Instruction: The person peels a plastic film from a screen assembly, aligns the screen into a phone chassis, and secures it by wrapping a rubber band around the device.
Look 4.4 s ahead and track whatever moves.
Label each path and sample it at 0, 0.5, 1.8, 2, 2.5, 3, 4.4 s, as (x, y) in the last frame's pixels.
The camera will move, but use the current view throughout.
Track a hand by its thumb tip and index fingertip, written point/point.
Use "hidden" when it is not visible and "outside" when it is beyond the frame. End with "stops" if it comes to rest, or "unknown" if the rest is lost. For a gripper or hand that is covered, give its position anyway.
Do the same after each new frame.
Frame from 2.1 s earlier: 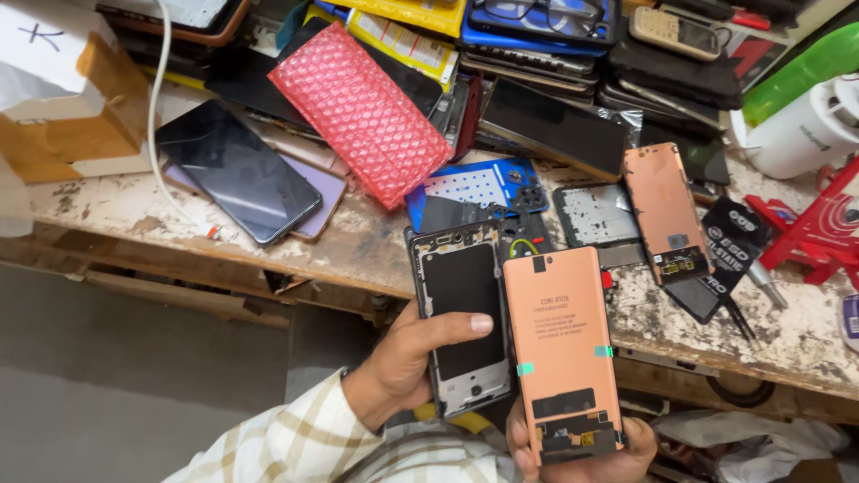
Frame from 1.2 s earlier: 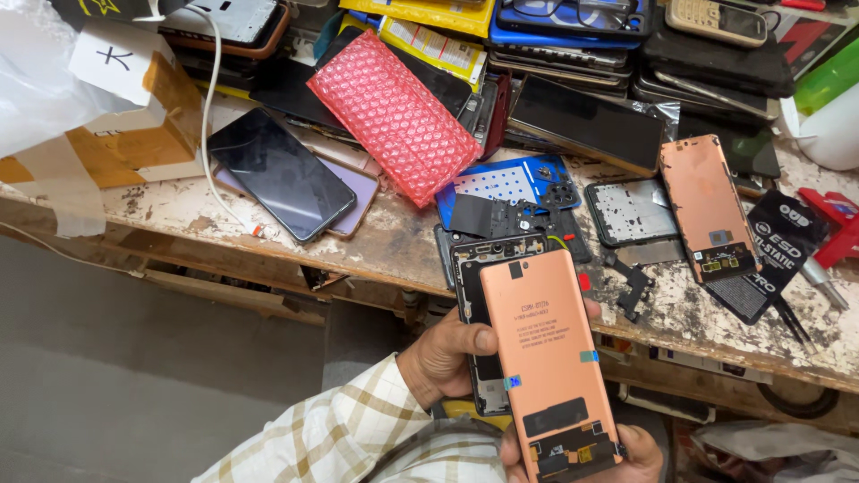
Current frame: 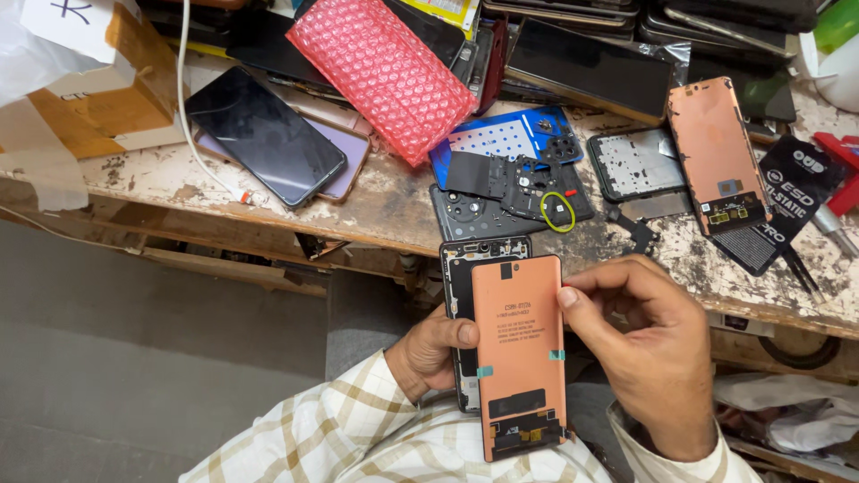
copper-backed screen assembly: (521, 357) (516, 362) (525, 379) (525, 380) (528, 384) (534, 389) (526, 373)
black and silver phone chassis: (463, 314) (458, 320) (471, 333) (470, 335) (475, 338) (481, 343) (475, 326)
left hand: (472, 331)/(524, 296) (466, 333)/(523, 303) (483, 350)/(527, 314) (484, 351)/(528, 317) (487, 353)/(534, 321) (492, 358)/(542, 324) (483, 325)/(531, 320)
right hand: (567, 293)/(571, 287) (570, 295)/(568, 287) (546, 325)/(559, 323) (548, 333)/(563, 331) (551, 359)/(568, 357) (570, 400)/(584, 397) (580, 320)/(578, 290)

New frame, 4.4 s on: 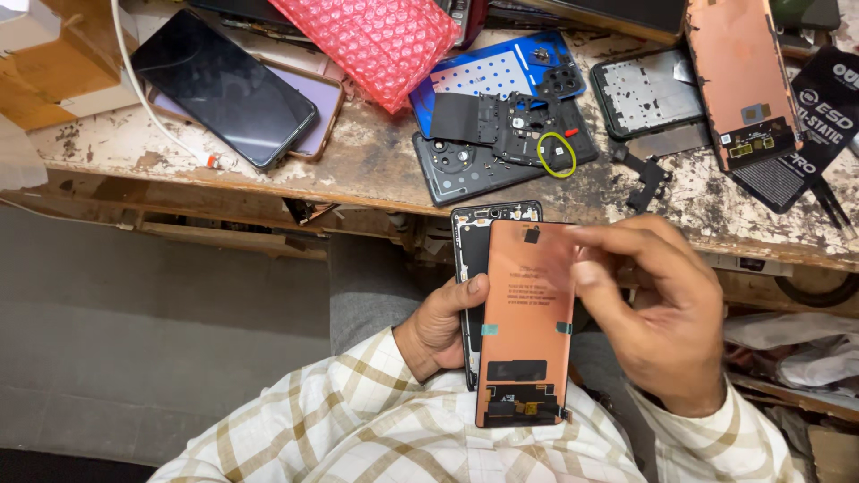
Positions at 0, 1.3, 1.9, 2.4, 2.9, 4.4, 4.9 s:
copper-backed screen assembly: (528, 323) (544, 274) (619, 211) (601, 236) (590, 230) (508, 206) (526, 247)
black and silver phone chassis: (474, 279) (483, 235) outside outside stops
left hand: (481, 277)/(532, 270) (503, 246)/(564, 205) outside outside outside (418, 124)/(544, 122) (451, 165)/(574, 173)
right hand: (580, 267)/(579, 236) (582, 269)/(610, 240) (657, 224)/(687, 195) (648, 241)/(680, 205) (641, 243)/(673, 208) (615, 253)/(603, 229) (608, 183)/(613, 160)

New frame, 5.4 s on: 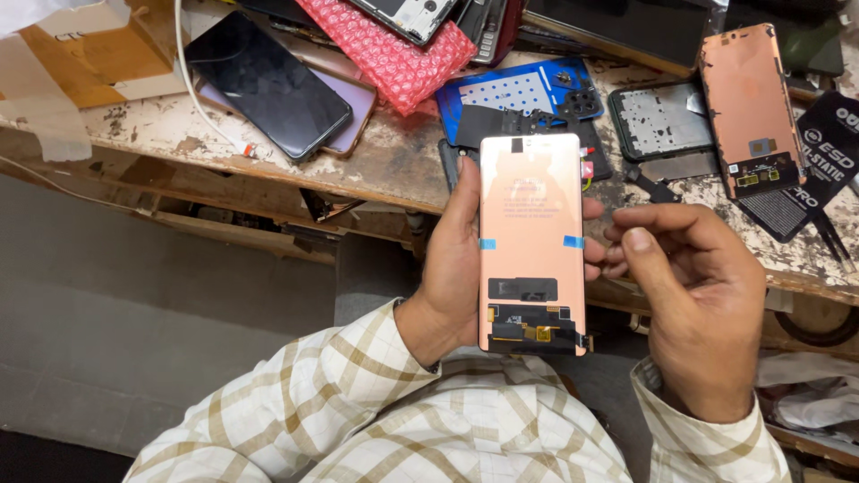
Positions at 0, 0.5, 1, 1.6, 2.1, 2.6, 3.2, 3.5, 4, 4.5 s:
copper-backed screen assembly: (533, 243) (530, 230) (545, 263) (548, 268) (541, 263) (548, 258) (555, 253) (554, 252) (549, 251) (547, 257)
left hand: (460, 157)/(578, 175) (453, 149)/(571, 159) (479, 182)/(589, 196) (501, 206)/(587, 216) (497, 205)/(568, 213) (506, 202)/(585, 211) (513, 202)/(581, 212) (512, 195)/(576, 209) (503, 185)/(578, 222) (497, 175)/(592, 203)
right hand: (632, 234)/(628, 217) (650, 243)/(639, 229) (635, 201)/(639, 183) (608, 203)/(614, 199) (591, 228)/(596, 220) (610, 215)/(621, 209) (600, 227)/(644, 213) (599, 229)/(643, 218) (598, 245)/(633, 224) (606, 225)/(608, 206)

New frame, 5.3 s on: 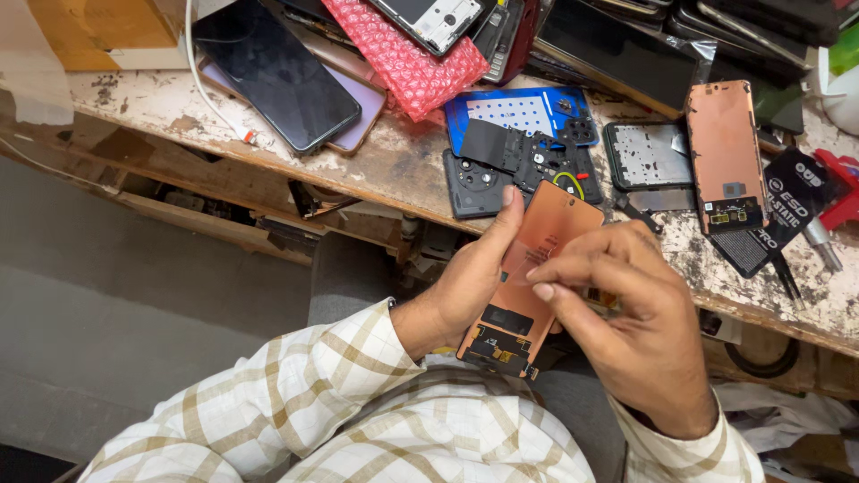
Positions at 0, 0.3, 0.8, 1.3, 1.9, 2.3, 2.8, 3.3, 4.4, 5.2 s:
left hand: (505, 193)/(578, 227) (507, 188)/(589, 220) (522, 197)/(597, 247) (517, 187)/(588, 235) (527, 199)/(590, 246) (523, 187)/(593, 233) (512, 181)/(588, 234) (518, 188)/(581, 240) (520, 180)/(584, 236) (512, 181)/(572, 238)
right hand: (546, 289)/(541, 273) (545, 312)/(544, 296) (591, 329)/(589, 319) (565, 299)/(560, 262) (563, 318)/(547, 294) (566, 308)/(546, 280) (599, 260)/(595, 243) (594, 257)/(589, 249) (593, 250)/(591, 255) (573, 270)/(590, 258)

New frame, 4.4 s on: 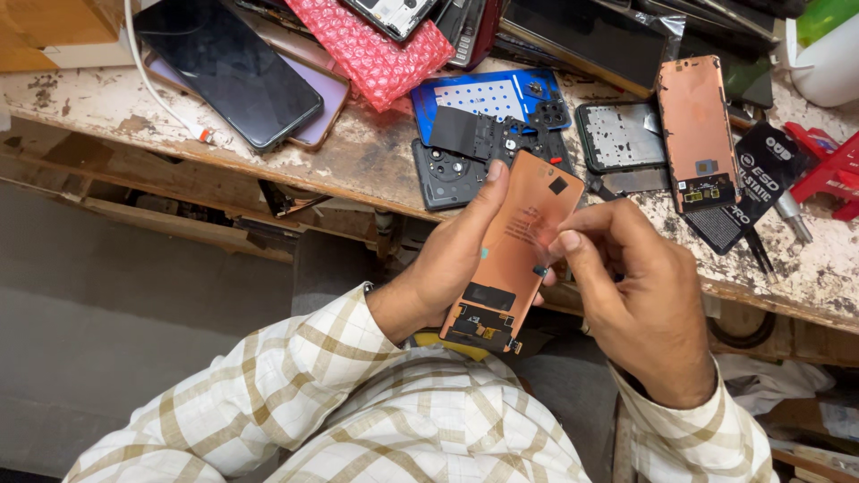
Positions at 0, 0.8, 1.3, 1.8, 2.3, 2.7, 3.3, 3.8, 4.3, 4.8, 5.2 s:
right hand: (568, 234)/(566, 239) (550, 255)/(566, 242) (560, 236)/(596, 200) (540, 284)/(547, 262) (538, 283)/(543, 261) (535, 286)/(535, 260) (534, 288)/(540, 271) (537, 281)/(547, 267) (542, 271)/(545, 253) (551, 273)/(560, 264) (547, 278)/(551, 251)

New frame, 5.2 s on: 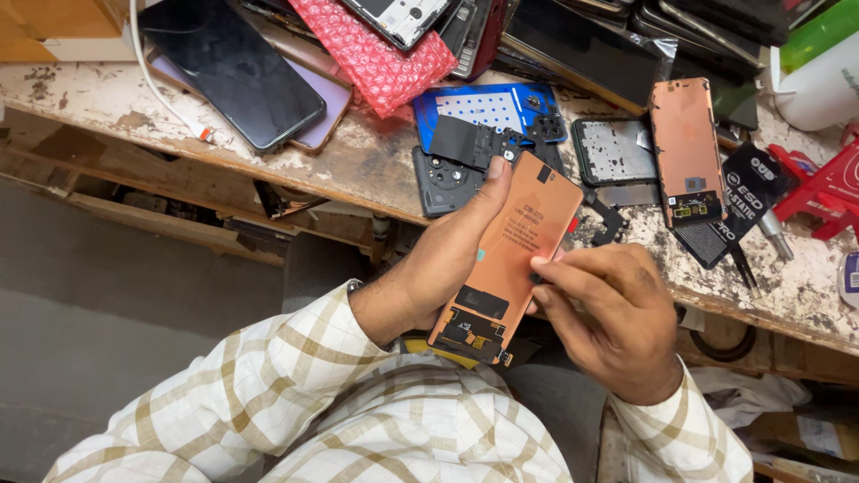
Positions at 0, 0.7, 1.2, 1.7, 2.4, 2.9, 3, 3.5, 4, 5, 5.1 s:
copper-backed screen assembly: (507, 259) (512, 260) (509, 269) (507, 269) (505, 256) (503, 247) (503, 243) (513, 233) stops
left hand: (493, 167)/(557, 216) (497, 166)/(554, 223) (490, 161)/(577, 214) (484, 164)/(576, 219) (468, 159)/(562, 197) (461, 157)/(550, 191) (456, 155)/(551, 185) (448, 173)/(546, 185) stops
right hand: (540, 288)/(545, 261) (540, 286)/(550, 278) (556, 286)/(570, 291) (551, 288)/(560, 295) (552, 288)/(558, 278) (557, 291)/(564, 282) (558, 288)/(569, 275) (487, 289)/(499, 259) (484, 296)/(493, 269) stops

